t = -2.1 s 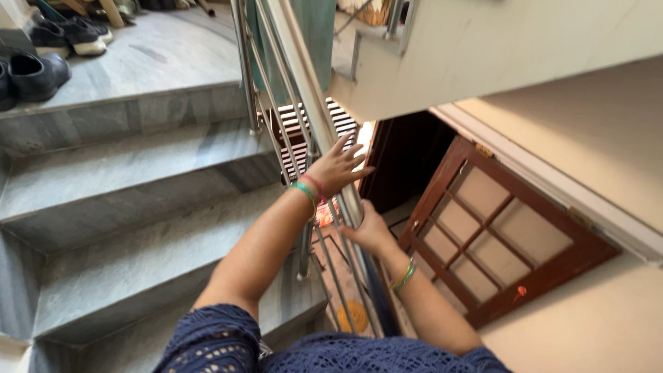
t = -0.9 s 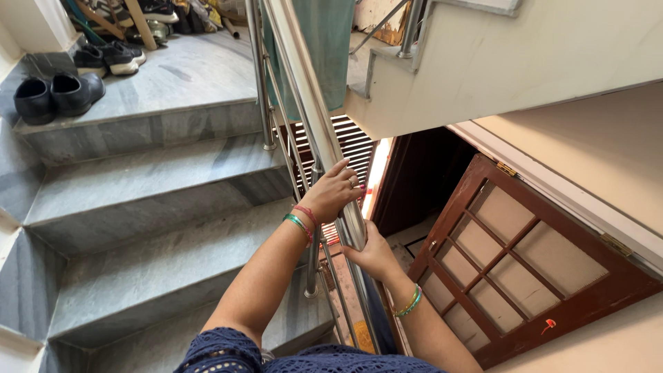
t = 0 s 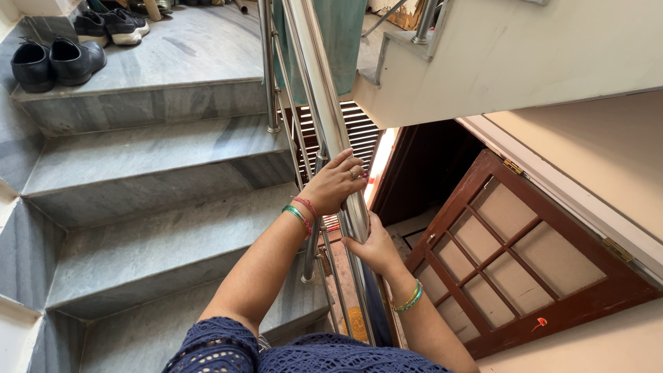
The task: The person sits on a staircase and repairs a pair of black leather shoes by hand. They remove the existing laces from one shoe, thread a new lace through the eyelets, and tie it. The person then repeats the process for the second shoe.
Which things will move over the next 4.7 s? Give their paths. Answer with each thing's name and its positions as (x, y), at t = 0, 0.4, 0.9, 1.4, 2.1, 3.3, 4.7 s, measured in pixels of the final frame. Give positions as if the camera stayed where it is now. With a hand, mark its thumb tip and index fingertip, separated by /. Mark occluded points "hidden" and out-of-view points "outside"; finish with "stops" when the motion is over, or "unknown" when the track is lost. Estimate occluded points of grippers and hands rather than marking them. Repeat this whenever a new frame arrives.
left hand: (346, 190)/(364, 184) (348, 189)/(364, 184) (352, 195)/(363, 190) (362, 215)/(374, 203) (315, 186)/(325, 189) (108, 105)/(113, 85) (45, 71)/(36, 61)
right hand: (344, 240)/(362, 210) (345, 241)/(361, 211) (346, 246)/(364, 214) (396, 160)/(391, 158) (327, 109)/(358, 85) (317, 7)/outside (348, 25)/(367, 5)

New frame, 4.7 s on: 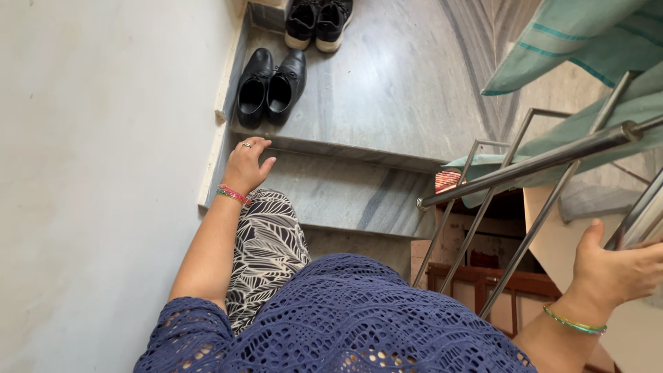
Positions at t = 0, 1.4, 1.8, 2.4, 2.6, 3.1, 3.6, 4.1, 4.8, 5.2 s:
black leather shoe (left foot): (254, 87) (254, 87) (254, 87) (254, 87) (254, 87) (253, 100) (255, 108) (252, 113) (233, 105) (277, 97)
black leather shoe (right foot): (286, 86) (286, 86) (286, 86) (286, 86) (286, 86) (283, 93) (285, 98) (284, 104) (289, 95) (337, 93)
black shoelace: (290, 73) (290, 73) (290, 73) (290, 73) (290, 73) (282, 86) (283, 92) (280, 92) (287, 100) (336, 108)
left hand: (272, 160)/(267, 143) (241, 181)/(239, 161) (243, 187)/(241, 167) (264, 146)/(261, 129) (275, 134)/(269, 116) (289, 154)/(283, 136) (296, 155)/(290, 135) (287, 151)/(282, 146) (282, 180)/(284, 173) (315, 188)/(318, 181)

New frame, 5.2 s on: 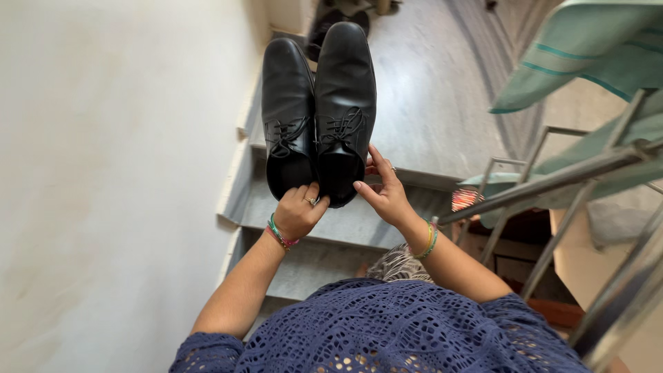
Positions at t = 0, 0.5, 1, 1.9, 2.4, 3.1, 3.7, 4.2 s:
black leather shoe (left foot): (289, 117) (351, 97) (348, 133) (415, 136) (424, 138) (401, 109) (388, 96) (380, 100)
black leather shoe (right foot): (344, 113) (403, 99) (407, 139) (424, 180) (425, 170) (416, 132) (400, 116) (385, 123)
black shoelace: (341, 127) (406, 99) (412, 150) hidden hidden (424, 123) (406, 108) (388, 115)
left hand: (323, 204)/(325, 197) (368, 177)/(374, 171) (365, 226)/(371, 221) (410, 181)/(413, 171) (398, 176)/(404, 167) (371, 141)/(377, 135) (362, 120)/(361, 120) (348, 122)/(345, 121)
right hand: (355, 186)/(368, 144) (399, 167)/(419, 131) (390, 214)/(421, 173) (403, 187)/(449, 183) (390, 180)/(414, 182) (370, 144)/(383, 150) (357, 129)/(363, 131) (381, 124)/(396, 124)

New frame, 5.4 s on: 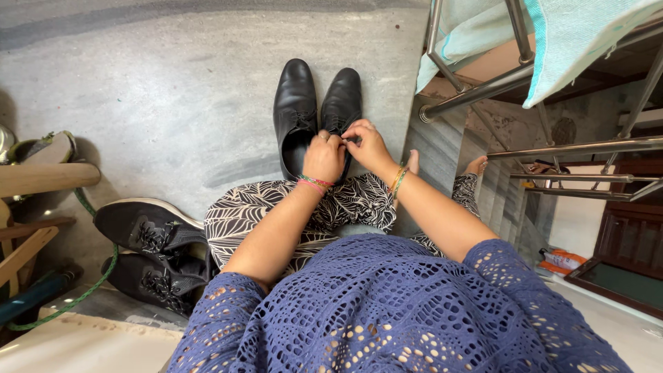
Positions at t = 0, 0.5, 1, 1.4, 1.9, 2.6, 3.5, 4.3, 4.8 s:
black leather shoe (right foot): (340, 114) (347, 101) (323, 79) (318, 80) (320, 77) (299, 73) (320, 77) (309, 74) (307, 73)
black shoelace: (342, 133) (351, 120) (324, 110) (317, 120) (318, 116) (295, 125) (308, 116) (328, 118) (322, 133)
left hand: (342, 148)/(337, 143) (342, 133)/(342, 123) (303, 122)/(322, 109) (319, 125)/(329, 121) (320, 125)/(327, 128) (291, 109)/(307, 101) (300, 116)/(317, 106) (297, 108)/(312, 103) (304, 109)/(318, 108)
right hand: (346, 142)/(344, 134) (361, 134)/(372, 113) (346, 143)/(358, 109) (323, 142)/(320, 125) (319, 145)/(332, 137) (308, 222)/(315, 217) (328, 145)/(331, 134) (373, 132)/(379, 130) (367, 190)/(372, 185)

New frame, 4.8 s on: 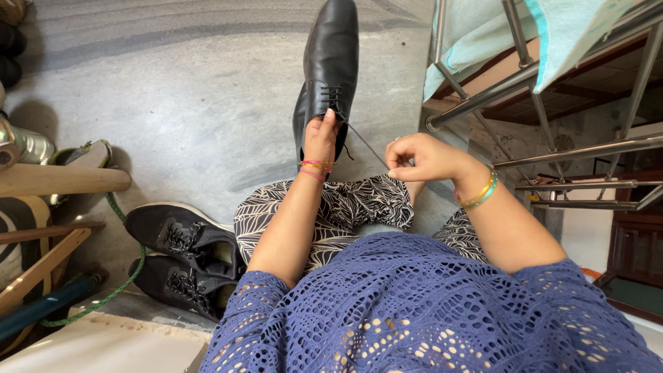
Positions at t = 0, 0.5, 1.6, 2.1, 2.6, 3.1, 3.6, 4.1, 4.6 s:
black leather shoe (right foot): (330, 79) (336, 78) (347, 90) (341, 92) (341, 95) (333, 96) (331, 95) (362, 89) (354, 89)
black shoelace: (349, 126) (344, 112) (350, 117) (347, 118) (351, 118) (348, 122) (336, 109) (344, 114) (335, 114)
left hand: (328, 111)/(340, 111) (340, 119)/(347, 118) (351, 123)/(351, 123) (351, 124)/(348, 124) (354, 124)/(352, 123) (348, 121)/(343, 122) (338, 118)/(334, 120) (336, 127)/(336, 124) (333, 118)/(339, 116)
right hand: (393, 178)/(396, 173) (348, 121)/(353, 119) (357, 116)/(358, 123) (357, 121)/(358, 127) (362, 118)/(361, 126) (367, 121)/(367, 132) (395, 100)/(384, 105) (348, 138)/(357, 130) (335, 177)/(330, 164)

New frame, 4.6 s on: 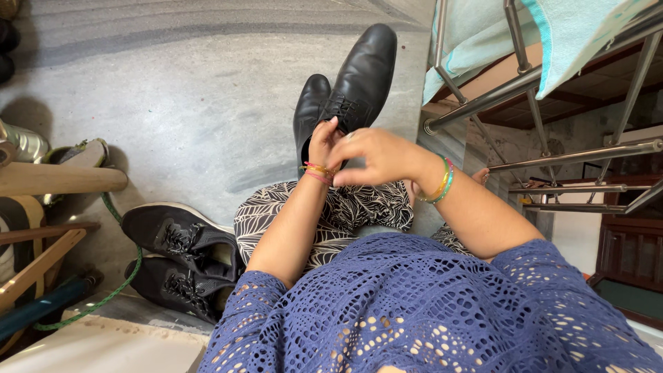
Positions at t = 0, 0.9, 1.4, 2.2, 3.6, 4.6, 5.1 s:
black leather shoe (right foot): (357, 91) (358, 87) (356, 87) (347, 84) (354, 107) (362, 105) (352, 93)
black shoelace: (342, 116) (341, 113) (343, 116) (334, 111) (355, 126) (290, 95) (343, 106)
left hand: (336, 120)/(342, 118) (331, 118)/(338, 118) (327, 115)/(341, 112) (308, 112)/(339, 103) (359, 129)/(364, 129) (350, 121)/(354, 124) (332, 119)/(336, 107)
right hand: (340, 179)/(335, 166) (348, 125)/(352, 121) (353, 139)/(352, 133) (348, 125)/(350, 103) (346, 109)/(346, 107) (295, 98)/(290, 92) (346, 83)/(340, 70)

